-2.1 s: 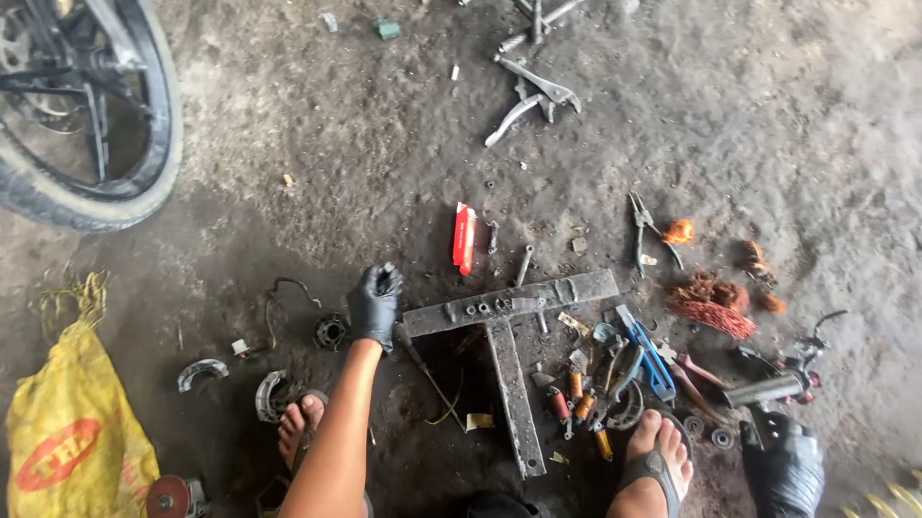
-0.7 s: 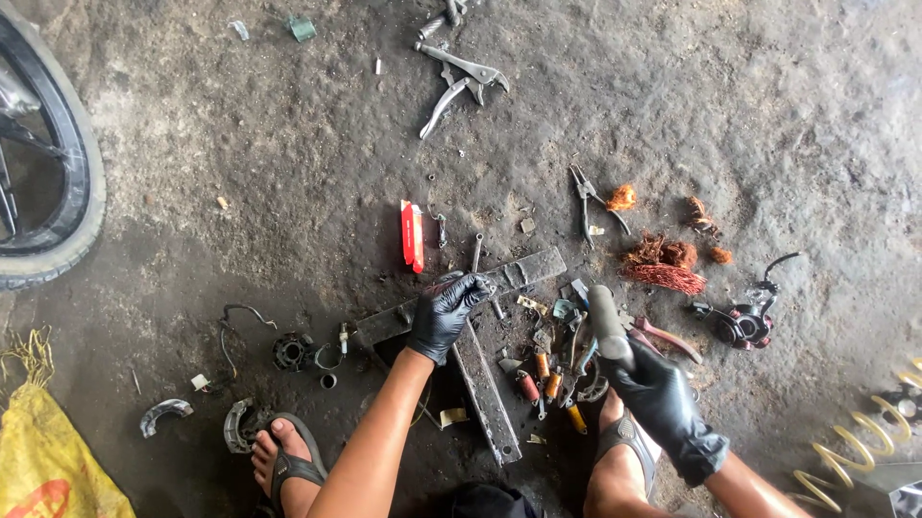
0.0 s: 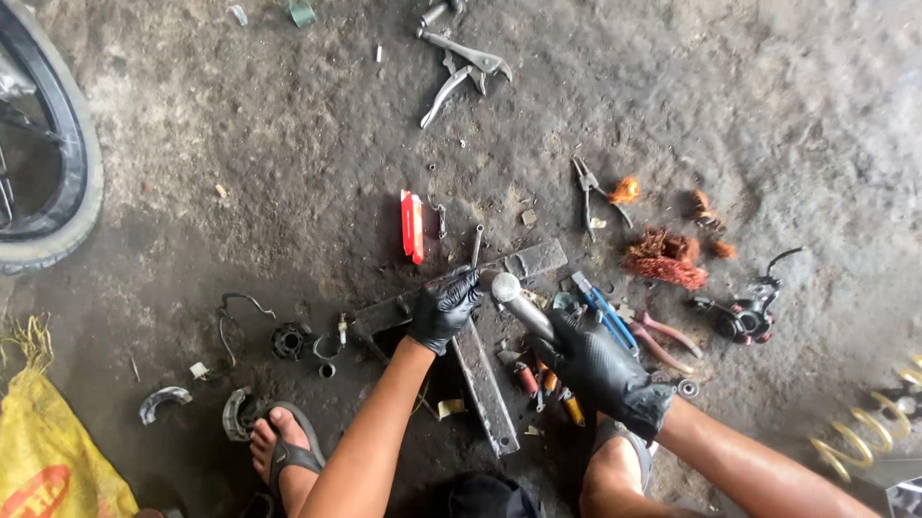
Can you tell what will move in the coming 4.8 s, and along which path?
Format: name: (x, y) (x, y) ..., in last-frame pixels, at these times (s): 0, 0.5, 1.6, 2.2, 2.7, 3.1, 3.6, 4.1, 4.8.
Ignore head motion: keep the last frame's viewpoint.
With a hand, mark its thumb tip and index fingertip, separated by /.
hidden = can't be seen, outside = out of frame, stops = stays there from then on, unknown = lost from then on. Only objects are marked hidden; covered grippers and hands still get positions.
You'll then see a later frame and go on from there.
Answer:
steel hammer with metal handle: (527, 309) (521, 293) (524, 302) (515, 298) (525, 302) (516, 307) (501, 297) (503, 300) (514, 303)
left hand: (482, 289)/(479, 272) (481, 283)/(480, 272) (475, 285)/(470, 270) (473, 287)/(473, 275) (466, 280)/(466, 266) (469, 288)/(464, 273) (466, 288)/(474, 278) (469, 285)/(471, 273) (461, 280)/(458, 266)
right hand: (533, 346)/(539, 332) (527, 332)/(540, 321) (525, 339)/(537, 330) (522, 340)/(530, 322) (525, 338)/(542, 332) (517, 338)/(531, 330) (504, 332)/(517, 325) (513, 339)/(522, 330) (517, 337)/(530, 332)

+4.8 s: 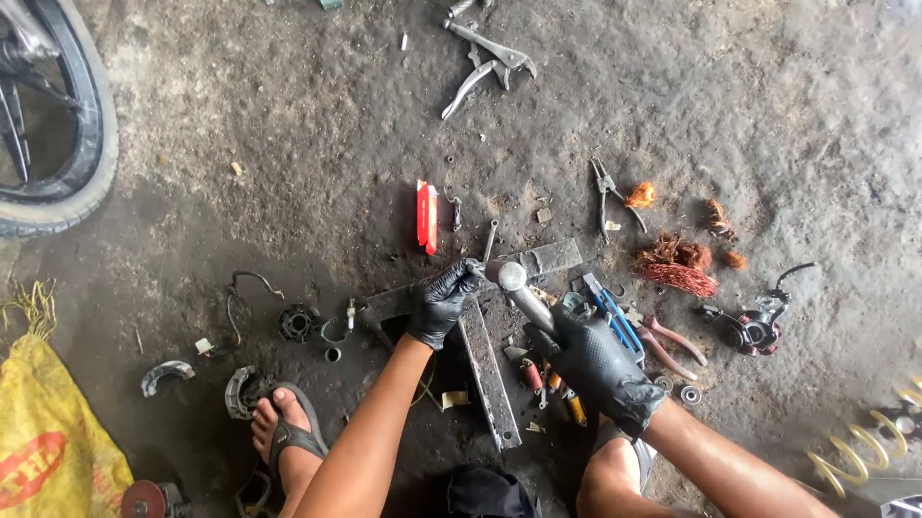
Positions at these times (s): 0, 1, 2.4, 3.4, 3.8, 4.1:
steel hammer with metal handle: (529, 304) (520, 296) (636, 335) outside stops
small copper wire coil: (477, 270) hidden hidden (495, 332) (455, 312) (448, 380)
left hand: (476, 277)/(474, 263) (477, 280)/(476, 264) (494, 274)/(488, 281) (509, 374)/(508, 348) (444, 346)/(429, 342) (448, 408)/(445, 393)
right hand: (531, 337)/(544, 333) (527, 333)/(530, 307) (639, 364)/(656, 353) (508, 326)/(480, 297) (454, 324)/(435, 291) (462, 370)/(443, 335)

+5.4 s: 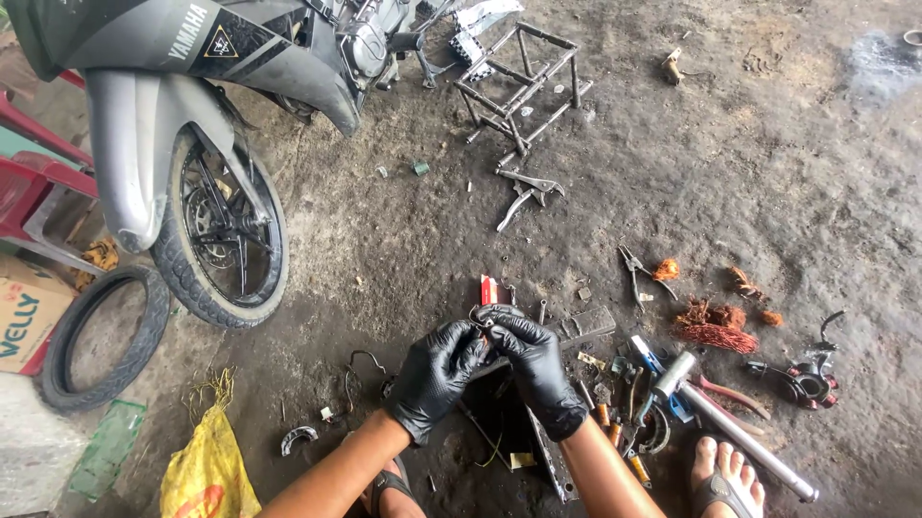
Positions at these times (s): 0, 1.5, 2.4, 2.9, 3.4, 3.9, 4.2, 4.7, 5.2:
small copper wire coil: (484, 331) (506, 329) (483, 336) (487, 328) (494, 321) (545, 321) (544, 321) stops
left hand: (481, 341)/(479, 332) (444, 313)/(451, 289) (459, 332)/(474, 334) (486, 340)/(485, 317) (491, 332)/(490, 312) (546, 329)/(545, 313) (540, 332)/(540, 316) (538, 336)/(535, 295) (596, 397)/(595, 392)
right hand: (492, 334)/(486, 318) (521, 308)/(512, 296) (504, 332)/(492, 311) (506, 324)/(499, 319) (515, 324)/(507, 314) (555, 322)/(559, 315) (565, 311)/(568, 305) (596, 309)/(597, 305) (611, 306)/(608, 302)

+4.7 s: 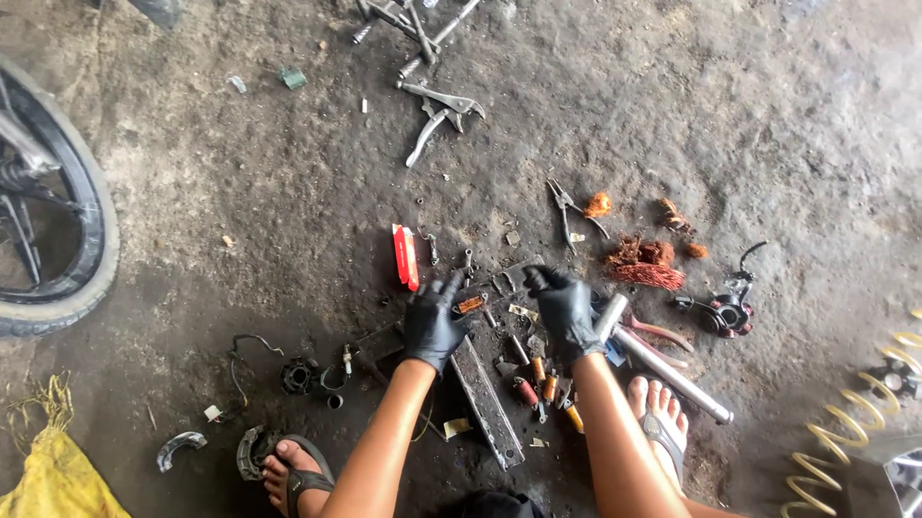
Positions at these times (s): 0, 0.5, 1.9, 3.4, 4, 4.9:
steel hammer with metal handle: (648, 355) (648, 355) (648, 355) (646, 342) (615, 320) (510, 305)
short steel pin punch: (520, 350) (522, 347) (489, 291) (471, 278) hidden hidden
left hand: (469, 317)/(462, 271) (526, 357)/(524, 351) (492, 297)/(496, 291) (483, 295)/(484, 288) (481, 301)/(486, 289) (476, 303)/(480, 294)
right hand: (529, 275)/(528, 268) (546, 274)/(542, 267) (515, 307)/(509, 302) (655, 361)/(663, 349) (629, 347)/(633, 327) (531, 327)/(532, 333)

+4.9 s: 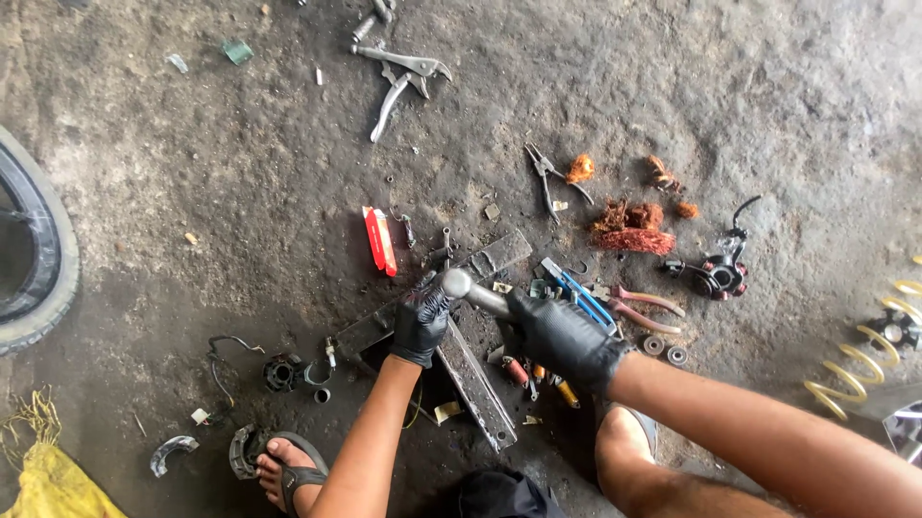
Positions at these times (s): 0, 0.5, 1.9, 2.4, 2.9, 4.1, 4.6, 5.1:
steel hammer with metal handle: (484, 298) (478, 304) (480, 306) (488, 304) (486, 300) (497, 292) (498, 294) (517, 303)
small copper wire coil: hidden hidden hidden hidden hidden (455, 293) (452, 298) (467, 310)
right hand: (506, 322)/(508, 326) (504, 308)/(503, 343) (503, 318)/(504, 331) (503, 331)/(503, 313) (503, 327)/(513, 317) (508, 317)/(516, 311) (509, 319)/(518, 311) (523, 333)/(531, 332)

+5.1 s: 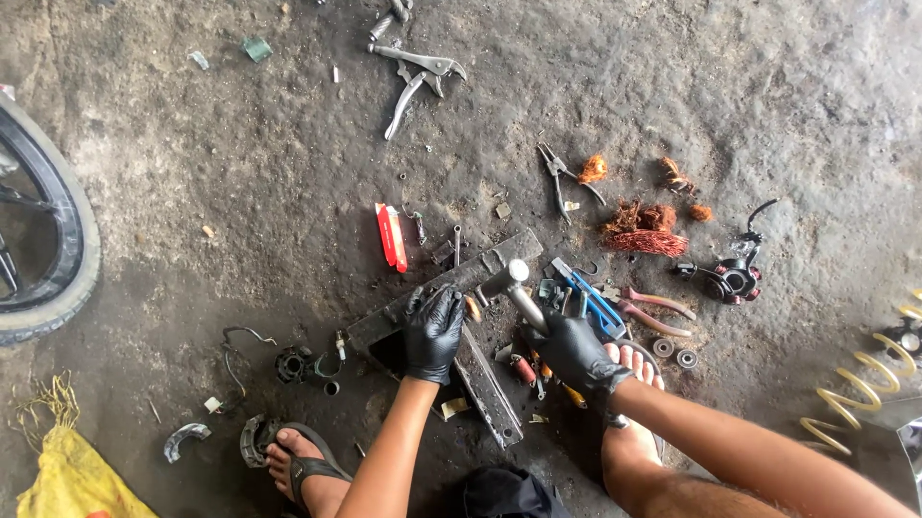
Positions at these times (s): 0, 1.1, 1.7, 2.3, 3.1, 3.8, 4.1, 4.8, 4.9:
steel hammer with metal handle: (524, 302) (571, 318) (555, 324) (537, 330) (537, 330) (570, 319) (564, 314) (492, 297) (492, 297)
small copper wire coil: (474, 308) (512, 324) (471, 276) (467, 292) (468, 288) (469, 284) (466, 283) hidden hidden
short steel pin punch: hidden hidden (456, 294) (445, 273) (464, 279) hidden hidden hidden hidden
left hand: (456, 298)/(453, 292) (508, 331)/(504, 330) (466, 294)/(460, 291) (442, 286)/(443, 272) (459, 283)/(461, 271) (458, 287)/(454, 274) (457, 285)/(453, 274) (461, 287)/(462, 280) (461, 288)/(463, 282)
right hand: (529, 331)/(537, 331) (573, 320)/(578, 306) (472, 292)/(465, 264) (473, 292)/(450, 272) (494, 296)/(486, 284) (596, 335)/(601, 327) (583, 338)/(594, 325) (514, 333)/(530, 323) (512, 332)/(530, 324)

